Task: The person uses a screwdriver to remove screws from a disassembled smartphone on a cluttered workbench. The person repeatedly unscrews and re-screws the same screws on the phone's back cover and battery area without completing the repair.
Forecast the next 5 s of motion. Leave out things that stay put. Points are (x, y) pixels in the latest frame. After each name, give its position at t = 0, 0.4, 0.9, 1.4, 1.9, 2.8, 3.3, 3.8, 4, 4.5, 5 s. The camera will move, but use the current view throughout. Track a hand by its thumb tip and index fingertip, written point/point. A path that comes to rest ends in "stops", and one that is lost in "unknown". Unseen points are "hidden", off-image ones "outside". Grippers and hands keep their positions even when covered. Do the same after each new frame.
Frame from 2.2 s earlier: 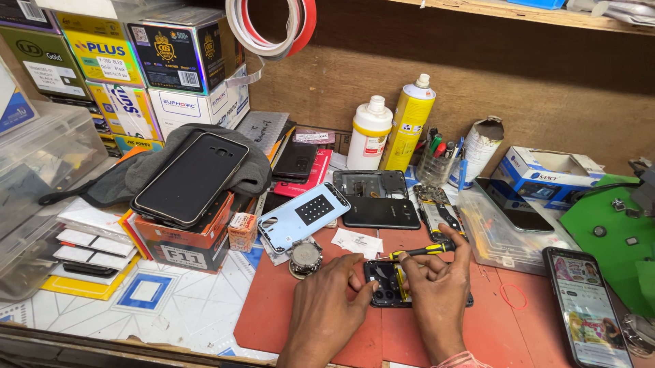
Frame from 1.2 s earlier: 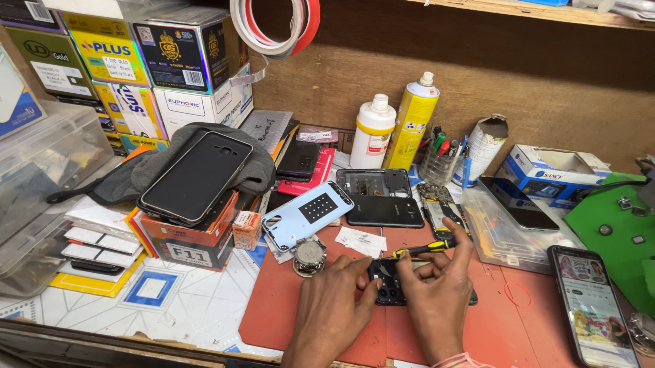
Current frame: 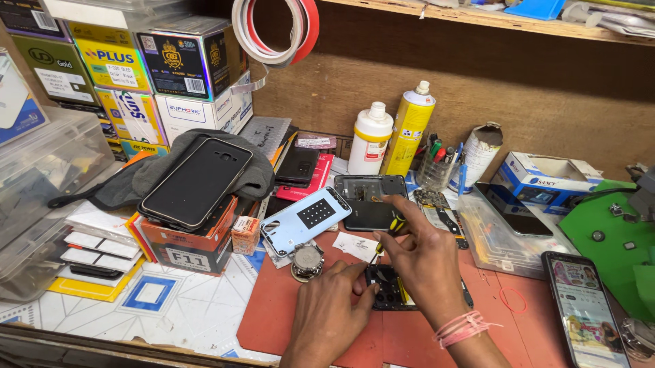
yellow and black screwdriver: (387, 237) (388, 238) (379, 235) (385, 233) (375, 230) (379, 232) (378, 233) (390, 234) (384, 235) (394, 230) (391, 232)
right hand: (376, 237)/(387, 197) (385, 235)/(392, 189) (370, 238)/(371, 195) (378, 238)/(378, 192) (365, 238)/(376, 188) (374, 227)/(374, 185) (373, 237)/(368, 191) (381, 231)/(384, 190) (378, 237)/(376, 191) (383, 237)/(392, 190) (379, 243)/(392, 200)

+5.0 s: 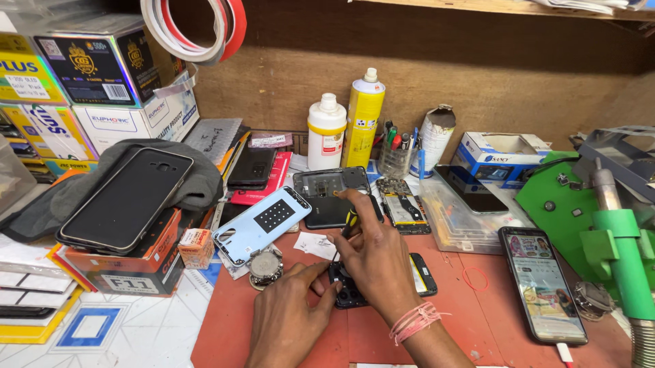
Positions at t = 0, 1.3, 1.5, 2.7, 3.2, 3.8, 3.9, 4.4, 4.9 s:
yellow and black screwdriver: (346, 228) (351, 239) (349, 237) (391, 248) (390, 248) (390, 248) (389, 246) (386, 249) (356, 256)
left hand: (334, 289)/(327, 263) (276, 281)/(257, 260) (293, 284)/(257, 264) (278, 281)/(273, 265) (283, 282)/(276, 261) (283, 278)/(281, 266) (289, 282)/(287, 270) (305, 295)/(308, 279) (285, 294)/(297, 270)
right hand: (336, 241)/(343, 195) (341, 244)/(357, 202) (335, 246)/(353, 203) (376, 239)/(414, 225) (376, 239)/(413, 224) (375, 239)/(412, 225) (375, 238)/(412, 223) (370, 241)/(409, 222) (350, 252)/(374, 222)

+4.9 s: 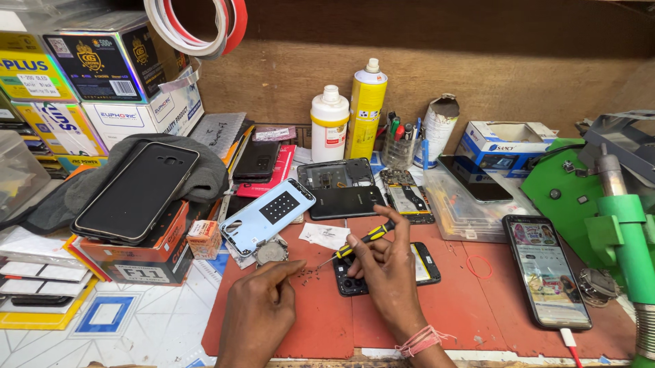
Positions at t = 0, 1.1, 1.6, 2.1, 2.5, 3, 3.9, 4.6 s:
yellow and black screwdriver: (358, 243) (352, 246) (354, 245) (384, 234) (446, 239) (462, 238) (456, 243) (452, 247)
left hand: (288, 281)/(301, 258) (309, 287)/(304, 266) (309, 282)/(306, 272) (307, 285)/(310, 269) (306, 285)/(313, 270) (400, 290)/(396, 251) (384, 303)/(387, 280) (383, 303)/(386, 279)
right hand: (352, 240)/(375, 210) (342, 246)/(365, 216) (347, 242)/(367, 215) (383, 228)/(407, 209) (450, 233)/(464, 214) (458, 231)/(478, 215) (459, 236)/(479, 223) (454, 239)/(473, 224)

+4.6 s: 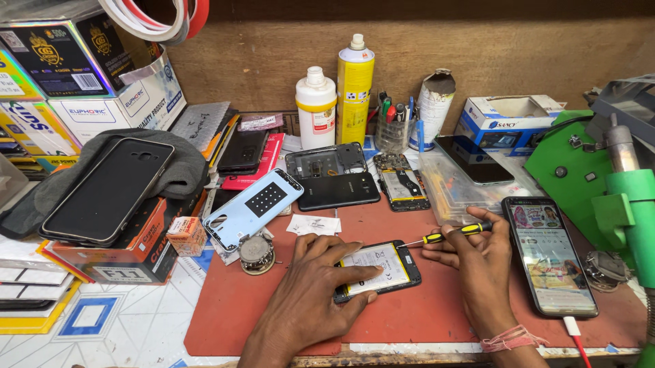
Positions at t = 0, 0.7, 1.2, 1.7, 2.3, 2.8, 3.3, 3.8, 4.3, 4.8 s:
yellow and black screwdriver: (447, 235) (447, 235) (450, 236) (449, 235) (449, 235) (451, 234) (450, 235) (450, 233) (449, 233) (402, 216)
left hand: (370, 299)/(374, 273) (369, 299)/(373, 272) (392, 259)/(388, 242) (392, 261)/(396, 244) (393, 259)/(392, 245) (393, 259)/(393, 246) (393, 259)/(393, 247) (393, 260)/(393, 247) (393, 259)/(393, 246) (389, 264)/(392, 251)
right hand: (448, 227)/(470, 210) (451, 228)/(474, 210) (451, 228)/(473, 210) (452, 227)/(474, 209) (452, 227)/(474, 208) (452, 227)/(474, 208) (451, 228)/(473, 208) (445, 227)/(472, 202) (439, 228)/(470, 201) (393, 220)/(392, 177)

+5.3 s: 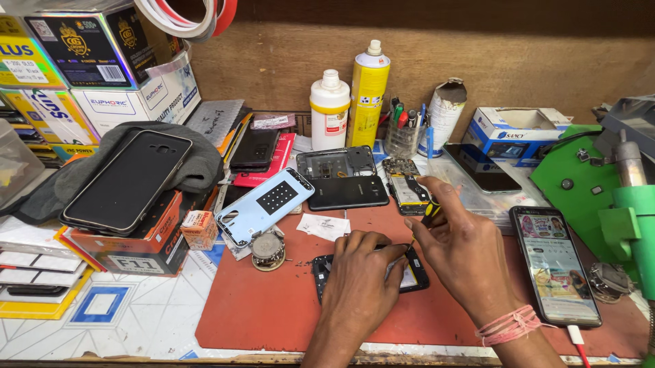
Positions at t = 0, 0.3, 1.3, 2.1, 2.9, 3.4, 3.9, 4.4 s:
yellow and black screwdriver: (424, 222) (419, 221) (427, 222) (424, 220) (438, 224) (426, 219) (425, 218) (433, 222)
left hand: (402, 266)/(406, 248) (402, 266)/(405, 248) (403, 265)/(401, 250) (400, 260)/(391, 235) (327, 227)/(321, 207) (371, 249)/(356, 225) (400, 305)/(374, 241) (399, 305)/(373, 249)
right hand: (413, 225)/(424, 181) (412, 229)/(412, 172) (415, 226)/(426, 179) (415, 224)/(420, 173) (427, 233)/(440, 179) (413, 228)/(425, 179) (414, 225)/(418, 175) (417, 219)/(435, 183)

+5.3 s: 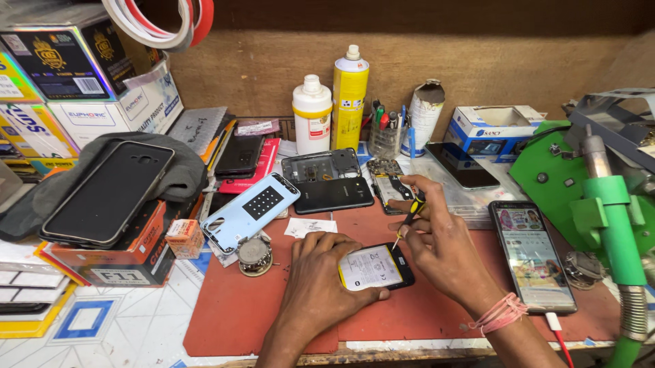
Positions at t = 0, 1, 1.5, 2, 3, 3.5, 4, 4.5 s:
yellow and black screwdriver: (408, 220) (414, 227) (436, 241) (431, 240) (330, 244) (335, 248) stops
left hand: (384, 300)/(358, 246) (240, 233)/(277, 229) (321, 240)/(315, 257) (264, 229)/(289, 245) (187, 259)/(239, 267) (189, 256)/(240, 266) (190, 255)/(243, 267) (195, 253)/(244, 267)
right hand: (402, 226)/(405, 177) (404, 232)/(422, 185) (424, 238)/(463, 217) (414, 241)/(453, 216) (331, 246)/(349, 220) (336, 249)/(352, 221) (337, 248)/(353, 221) (341, 249)/(358, 221)

